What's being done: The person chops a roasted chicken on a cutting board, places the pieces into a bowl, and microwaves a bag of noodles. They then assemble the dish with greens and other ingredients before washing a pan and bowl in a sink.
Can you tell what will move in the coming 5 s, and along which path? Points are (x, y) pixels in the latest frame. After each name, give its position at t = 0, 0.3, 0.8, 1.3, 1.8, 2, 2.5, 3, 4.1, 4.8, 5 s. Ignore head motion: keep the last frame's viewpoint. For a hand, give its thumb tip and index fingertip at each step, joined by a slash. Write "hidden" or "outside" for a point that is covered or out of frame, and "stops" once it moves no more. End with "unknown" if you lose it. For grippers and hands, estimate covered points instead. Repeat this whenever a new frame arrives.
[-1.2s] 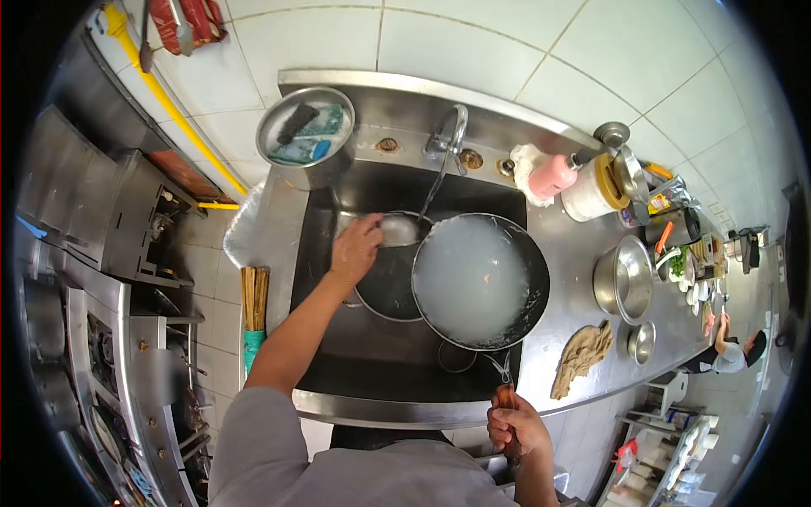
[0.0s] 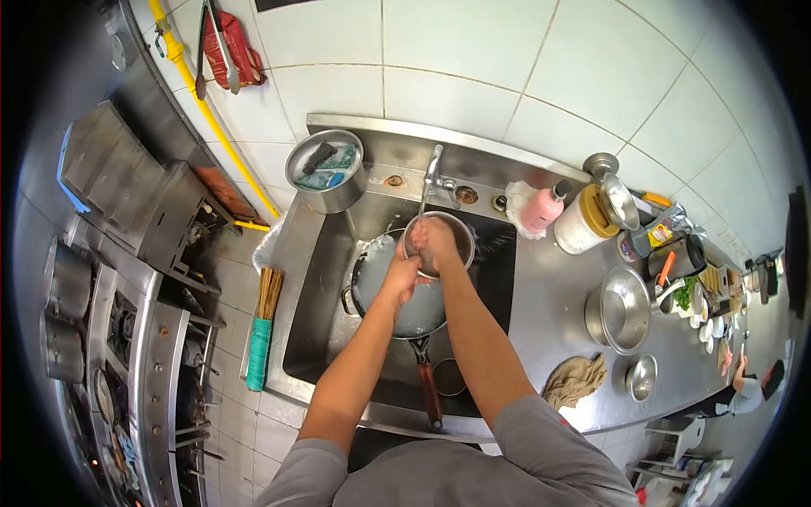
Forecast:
steel mixing bowl: (438, 245) (424, 241) (425, 248) (436, 231) (420, 229) (423, 239) (438, 238) (422, 233) (394, 263) (630, 391) (654, 386)
steel mixing bowl: hidden hidden (426, 254) (432, 227) (348, 244) (383, 241) hidden hidden (386, 272) hidden hidden
chrome faucet handle: (450, 188) (450, 188) (450, 188) (450, 188) (450, 188) (450, 188) (450, 188) (450, 188) (445, 187) (554, 271) hidden
left hand: (422, 262)/(416, 235) (405, 261)/(400, 230) (403, 254)/(403, 224) (426, 222)/(419, 217) (340, 258)/(331, 247) (366, 245)/(360, 239) (429, 262)/(423, 247) (402, 253)/(399, 235) (391, 277)/(391, 269) (623, 378)/(622, 362) (653, 377)/(650, 356)
right hand: (420, 220)/(415, 225) (396, 243)/(399, 244) (426, 234)/(424, 212) (449, 247)/(460, 222) (436, 246)/(433, 240) (434, 240)/(436, 232) (436, 215)/(434, 211) (413, 258)/(413, 258) (438, 194)/(445, 182) (642, 403)/(653, 395) (663, 397)/(666, 394)

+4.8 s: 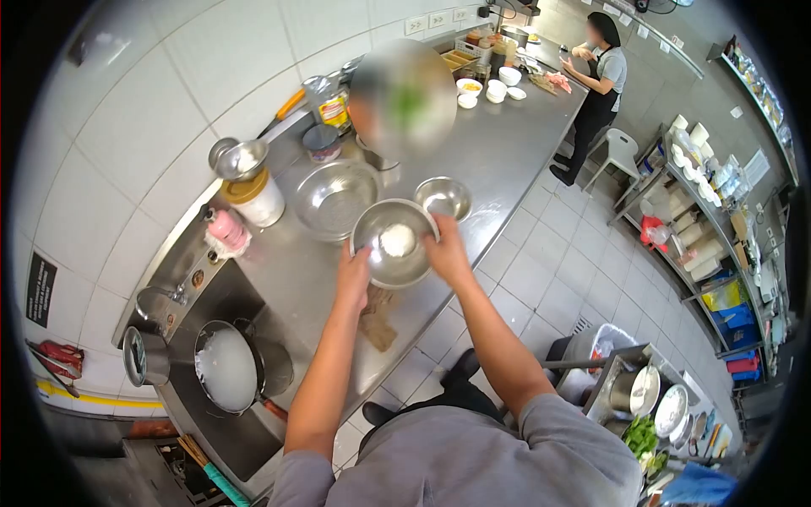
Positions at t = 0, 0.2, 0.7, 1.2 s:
steel mixing bowl: (394, 242) (447, 195) (555, 183) (660, 234)
left hand: (367, 246)/(362, 235) (426, 197)/(406, 188) (534, 193)/(532, 177) (656, 223)/(656, 225)
right hand: (421, 233)/(426, 214) (474, 189)/(477, 181) (586, 180)/(573, 176) (667, 247)/(667, 249)

